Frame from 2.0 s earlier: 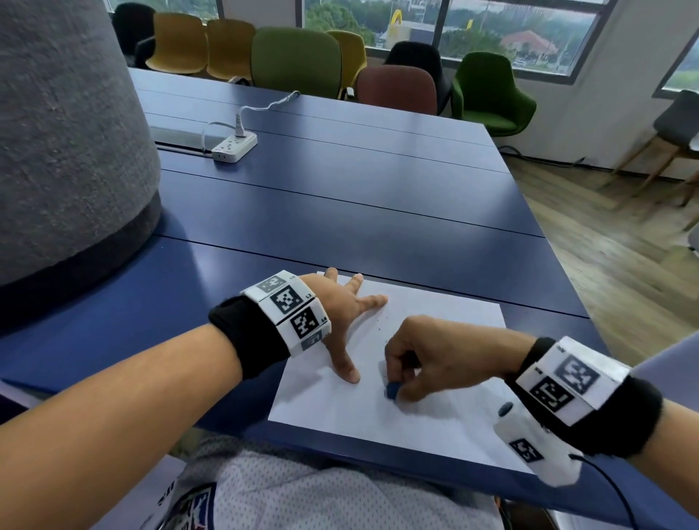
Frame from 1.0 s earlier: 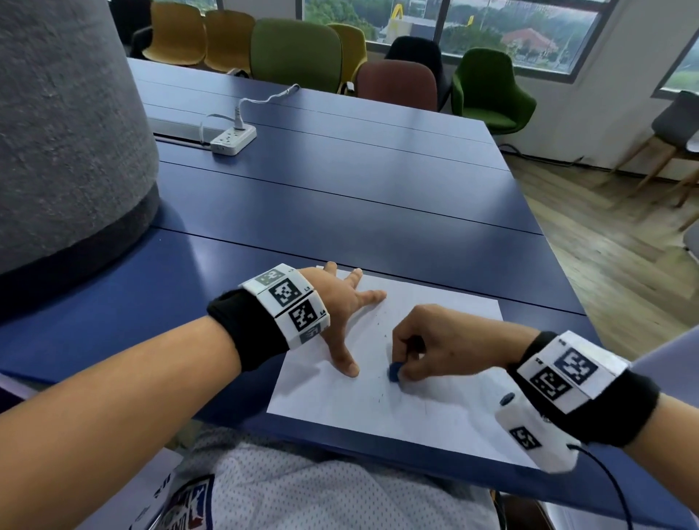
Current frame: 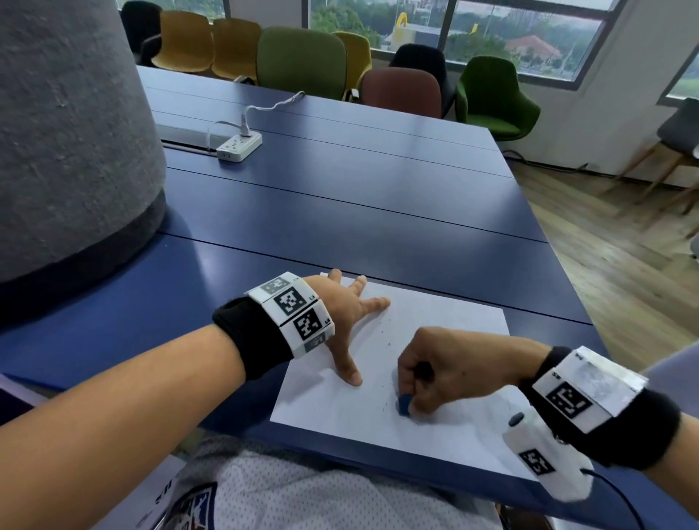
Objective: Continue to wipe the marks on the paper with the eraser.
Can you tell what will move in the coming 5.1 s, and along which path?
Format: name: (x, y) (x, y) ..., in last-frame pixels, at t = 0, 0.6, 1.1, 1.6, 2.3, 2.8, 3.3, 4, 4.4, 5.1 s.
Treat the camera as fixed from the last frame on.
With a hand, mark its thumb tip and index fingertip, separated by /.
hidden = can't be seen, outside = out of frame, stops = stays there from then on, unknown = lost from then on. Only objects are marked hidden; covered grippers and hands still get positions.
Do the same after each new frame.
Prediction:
small blue eraser: (404, 404) (395, 307) (404, 316) (409, 303) (412, 302) (412, 304) (417, 325) (409, 337) (410, 367) (417, 408)
right hand: (412, 411)/(408, 402) (401, 312)/(399, 310) (409, 318)/(404, 315) (411, 304)/(409, 302) (416, 303)/(414, 301) (416, 303)/(415, 302) (419, 323)/(417, 322) (412, 336)/(410, 335) (414, 362)/(411, 363) (420, 401)/(419, 399)

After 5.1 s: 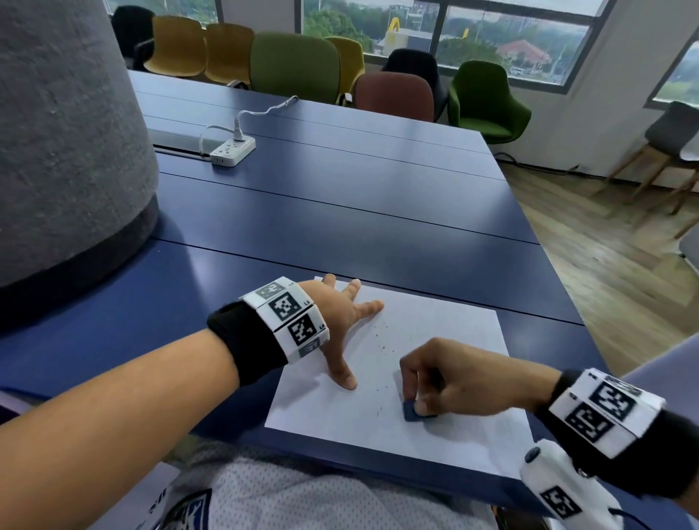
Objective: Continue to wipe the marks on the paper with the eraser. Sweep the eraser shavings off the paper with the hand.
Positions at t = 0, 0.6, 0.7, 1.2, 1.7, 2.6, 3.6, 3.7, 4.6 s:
small blue eraser: (412, 411) (419, 407) (412, 365) (404, 322) (406, 325) (415, 336) (406, 310) (409, 332) (456, 389)
right hand: (414, 403)/(413, 402) (424, 406)/(419, 407) (418, 364)/(414, 362) (408, 322)/(405, 320) (410, 323)/(409, 322) (417, 337)/(417, 335) (412, 310)/(409, 309) (413, 330)/(411, 328) (456, 390)/(454, 389)

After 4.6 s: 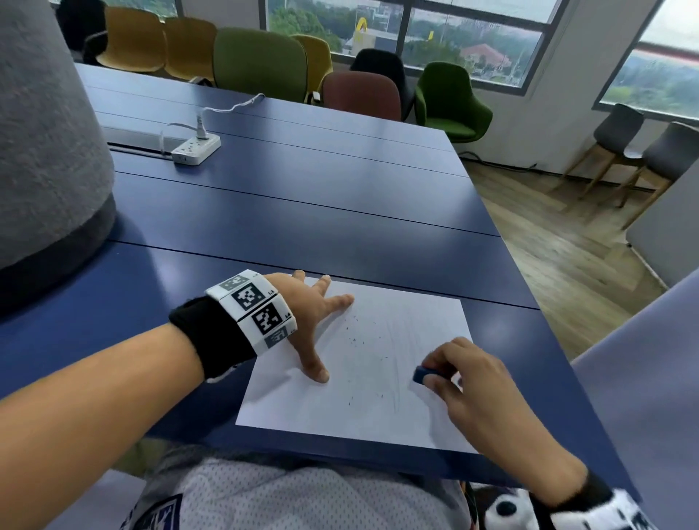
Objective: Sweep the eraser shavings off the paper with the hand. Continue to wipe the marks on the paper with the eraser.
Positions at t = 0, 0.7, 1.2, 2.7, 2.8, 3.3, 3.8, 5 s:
small blue eraser: (423, 375) (425, 393) (429, 392) (444, 387) (445, 387) (443, 387) (439, 388) (390, 297)
left hand: (324, 384)/(351, 294) (288, 332)/(298, 283) (366, 432)/(358, 350) (363, 362)/(350, 303) (369, 354)/(354, 295) (369, 349)/(353, 292) (366, 350)/(354, 292) (367, 369)/(380, 291)
right hand: (423, 376)/(421, 375) (419, 403)/(421, 388) (424, 403)/(425, 393) (441, 395)/(441, 393) (441, 395)/(441, 395) (439, 395)/(442, 395) (438, 396)/(437, 392) (395, 298)/(390, 297)

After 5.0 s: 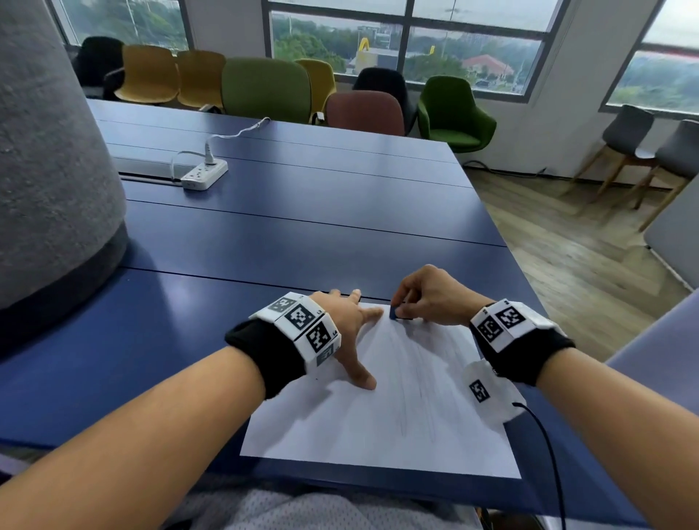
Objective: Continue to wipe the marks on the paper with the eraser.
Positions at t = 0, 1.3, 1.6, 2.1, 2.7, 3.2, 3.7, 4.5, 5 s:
small blue eraser: (394, 314) (392, 324) (396, 329) (404, 359) (393, 374) (394, 375) (394, 405) (406, 427) (401, 382)
right hand: (399, 314)/(395, 314) (394, 324)/(389, 321) (398, 328)/(393, 327) (407, 357)/(403, 356) (395, 374)/(395, 371) (398, 373)/(397, 374) (396, 401)/(392, 401) (408, 423)/(405, 424) (406, 379)/(404, 380)

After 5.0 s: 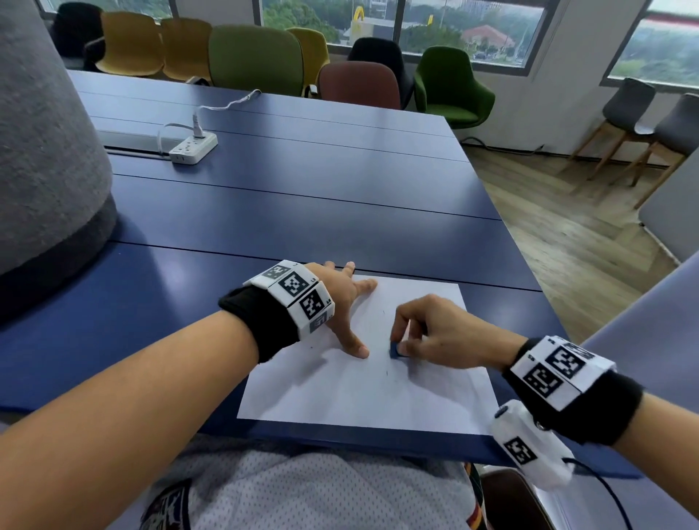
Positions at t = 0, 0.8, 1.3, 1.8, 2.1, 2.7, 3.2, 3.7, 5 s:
small blue eraser: (394, 350) (396, 334) (398, 364) (397, 354) (382, 306) (391, 292) (404, 336) (399, 292) (405, 310)
right hand: (400, 346)/(397, 347) (398, 334)/(397, 335) (401, 363)/(400, 363) (401, 352)/(395, 351) (387, 308)/(383, 305) (390, 292)/(389, 291) (407, 335)/(403, 335) (402, 291)/(398, 291) (406, 306)/(402, 305)

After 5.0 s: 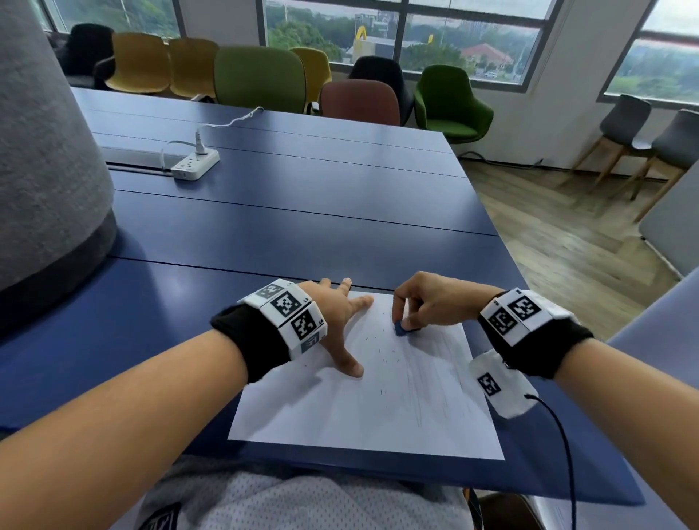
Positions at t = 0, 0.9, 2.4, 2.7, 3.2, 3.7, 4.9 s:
small blue eraser: (401, 328) (404, 326) (404, 314) (408, 317) (409, 337) (408, 329) (404, 382)
right hand: (402, 324)/(398, 322) (408, 323)/(404, 322) (406, 313)/(402, 312) (411, 316)/(407, 314) (413, 336)/(409, 335) (410, 327)/(408, 327) (409, 374)/(403, 377)

